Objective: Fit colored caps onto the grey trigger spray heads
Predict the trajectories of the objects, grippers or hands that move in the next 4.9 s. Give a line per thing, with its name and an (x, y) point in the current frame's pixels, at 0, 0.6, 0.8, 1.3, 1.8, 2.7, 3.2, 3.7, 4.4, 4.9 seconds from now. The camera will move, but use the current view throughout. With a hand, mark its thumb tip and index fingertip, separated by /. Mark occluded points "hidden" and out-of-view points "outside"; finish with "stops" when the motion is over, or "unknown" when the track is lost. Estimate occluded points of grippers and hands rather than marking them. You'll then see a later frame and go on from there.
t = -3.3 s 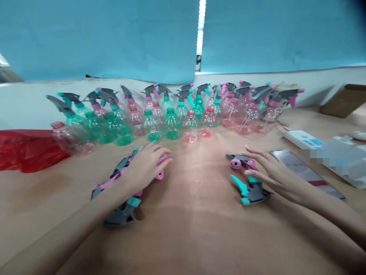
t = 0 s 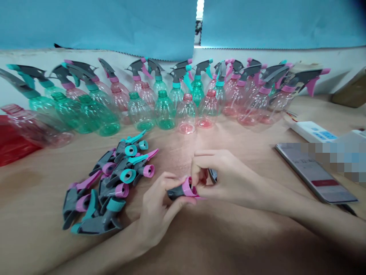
white ring gasket: hidden hidden hidden hidden hidden (192, 180) (190, 184) (189, 184) (191, 188) (192, 190)
left hand: (191, 196)/(185, 187) (188, 200)/(185, 185) (189, 197)/(185, 185) (188, 195)/(184, 185) (188, 193)/(186, 187) (194, 196)/(190, 177) (194, 194)/(191, 178) (192, 192)/(190, 181) (193, 195)/(193, 180) (194, 197)/(193, 187)
right hand: (200, 186)/(204, 191) (195, 192)/(199, 183) (195, 194)/(200, 181) (196, 193)/(197, 184) (205, 189)/(200, 203) (203, 179)/(211, 167) (203, 177)/(214, 179) (206, 182)/(206, 199) (208, 185)/(198, 189) (208, 190)/(204, 193)

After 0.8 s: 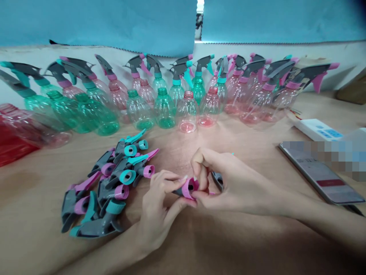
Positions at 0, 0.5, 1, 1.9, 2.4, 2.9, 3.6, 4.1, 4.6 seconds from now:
white ring gasket: hidden hidden hidden (195, 182) (192, 186) (191, 186) (193, 190) stops
left hand: (191, 199)/(186, 187) (190, 197)/(186, 187) (190, 195)/(188, 189) (196, 198)/(192, 178) (196, 197)/(193, 180) (194, 194)/(192, 183) (195, 197)/(195, 182) (197, 200)/(195, 189) (197, 200)/(193, 197)
right hand: (197, 197)/(203, 183) (198, 196)/(199, 187) (208, 192)/(203, 206) (206, 181)/(215, 169) (205, 179)/(217, 181) (209, 185)/(209, 202) (211, 188)/(201, 191) (211, 192)/(207, 196) (207, 191)/(207, 198)

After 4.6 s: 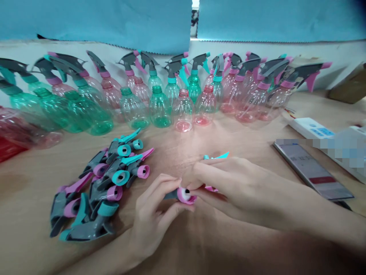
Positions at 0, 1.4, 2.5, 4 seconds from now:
grey spray head with pink cap: (183, 195) (177, 192) (75, 198) (95, 195)
grey spray head with teal cap: (214, 160) (214, 160) (214, 160) (216, 193)
left hand: (191, 200)/(187, 198) (187, 199)/(185, 187) (114, 186)/(112, 166) (219, 200)/(214, 184)
right hand: (200, 192)/(201, 199) (190, 193)/(188, 190) (226, 196)/(224, 175) (236, 176)/(239, 184)

